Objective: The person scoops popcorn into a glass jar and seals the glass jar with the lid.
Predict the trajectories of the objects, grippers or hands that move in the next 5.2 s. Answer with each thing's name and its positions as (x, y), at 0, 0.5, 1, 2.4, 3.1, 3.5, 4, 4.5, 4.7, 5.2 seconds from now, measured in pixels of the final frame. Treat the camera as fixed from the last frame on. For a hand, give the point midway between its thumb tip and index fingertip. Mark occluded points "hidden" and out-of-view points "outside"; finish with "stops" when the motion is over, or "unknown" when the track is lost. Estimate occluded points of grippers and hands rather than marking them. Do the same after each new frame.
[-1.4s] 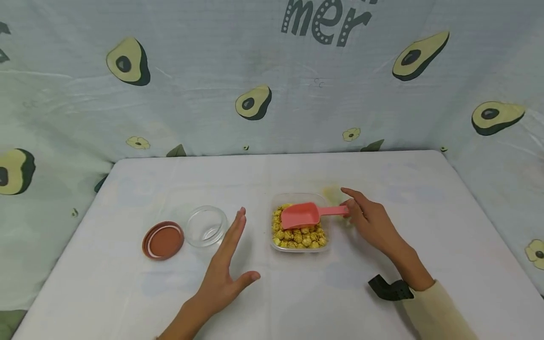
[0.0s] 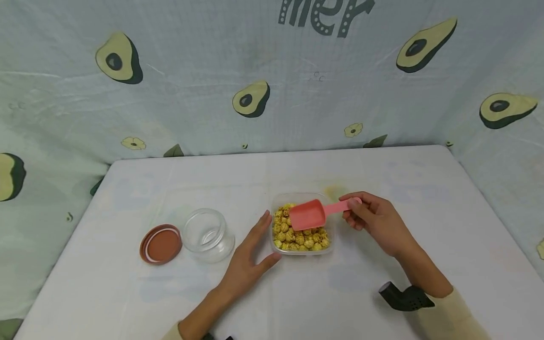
pink plastic scoop: (315, 213) (331, 208) (324, 213) (316, 219) (311, 223) stops
right hand: (340, 203) (344, 196) (337, 198) (331, 201) (328, 207) (326, 213) (327, 211) (329, 209) stops

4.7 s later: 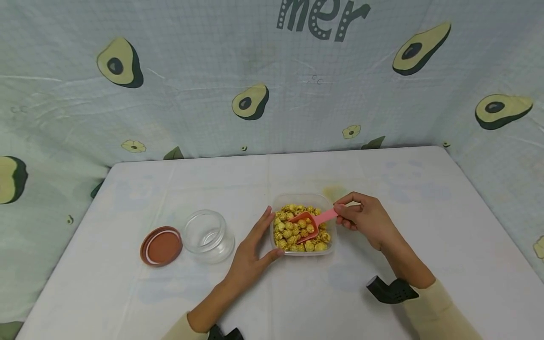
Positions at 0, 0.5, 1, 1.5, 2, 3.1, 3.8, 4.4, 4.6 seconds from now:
pink plastic scoop: (310, 223) (311, 223) (310, 222) (309, 222) (310, 221) (316, 212) (310, 205) (281, 196) (269, 195)
scoopful of yellow popcorn: hidden hidden hidden hidden hidden (304, 216) (298, 209) (269, 200) (257, 199)
right hand: (329, 208) (330, 207) (330, 206) (330, 206) (331, 205) (342, 199) (338, 191) (312, 180) (301, 177)

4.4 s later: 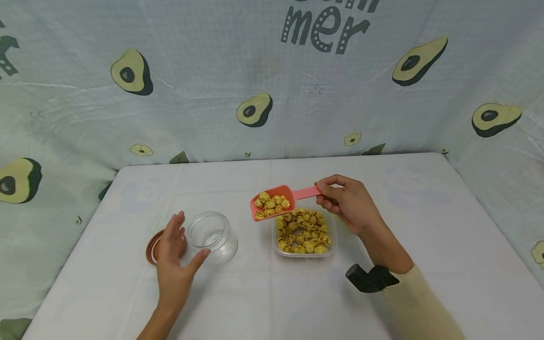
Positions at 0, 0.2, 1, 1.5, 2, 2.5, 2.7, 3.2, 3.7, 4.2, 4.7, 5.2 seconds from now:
pink plastic scoop: (283, 200) (272, 199) (234, 206) (232, 208) (229, 205) (221, 205) (216, 206) (219, 208) (234, 203) (292, 204) (323, 217) (326, 213)
scoopful of yellow popcorn: (271, 204) (260, 203) (226, 211) (225, 212) (214, 238) stops
left hand: (191, 233) (199, 235) (201, 237) (201, 237) (201, 238) (201, 237) (201, 237) (201, 238) (201, 237) (188, 242) (245, 250) (274, 237)
right hand: (313, 185) (302, 183) (262, 183) (253, 181) (245, 177) (225, 177) (219, 177) (222, 178) (253, 174) (317, 182) (345, 194) (344, 189)

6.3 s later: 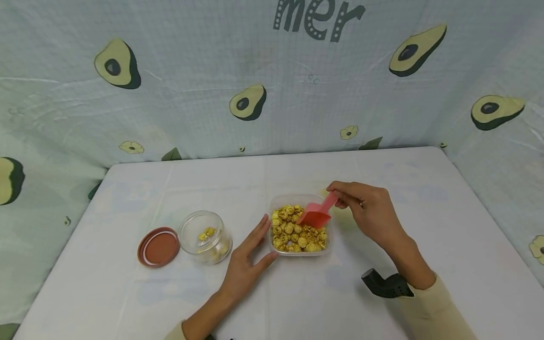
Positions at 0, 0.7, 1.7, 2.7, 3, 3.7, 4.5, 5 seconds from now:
pink plastic scoop: (319, 212) (320, 221) (313, 227) (309, 227) (306, 227) (308, 228) (308, 224) (309, 223)
right hand: (329, 193) (333, 194) (332, 209) (329, 213) (328, 215) (329, 214) (332, 209) (331, 207)

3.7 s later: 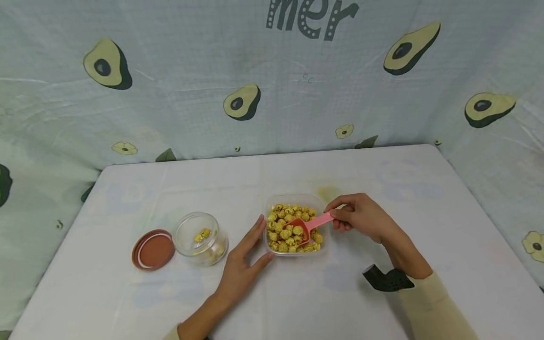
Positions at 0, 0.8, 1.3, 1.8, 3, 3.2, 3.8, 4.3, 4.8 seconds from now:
pink plastic scoop: (303, 228) (304, 224) (305, 223) (303, 223) (308, 223) (310, 221) (310, 214) (289, 205) (258, 198)
scoopful of yellow popcorn: hidden hidden hidden hidden (294, 227) (296, 225) (295, 218) (275, 209) (244, 202)
right hand: (324, 214) (327, 209) (326, 207) (323, 205) (331, 207) (333, 205) (335, 200) (319, 189) (291, 181)

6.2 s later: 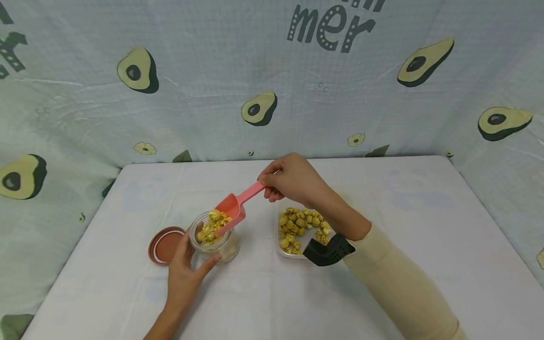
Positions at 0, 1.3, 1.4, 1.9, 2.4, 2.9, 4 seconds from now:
pink plastic scoop: (233, 209) (253, 203) (258, 204) (294, 211) (324, 221) (331, 229) (320, 224)
left hand: (206, 239) (205, 237) (204, 238) (199, 240) (210, 255) (268, 247) (279, 240)
right hand: (257, 182) (280, 181) (287, 183) (324, 195) (353, 207) (352, 216) (343, 216)

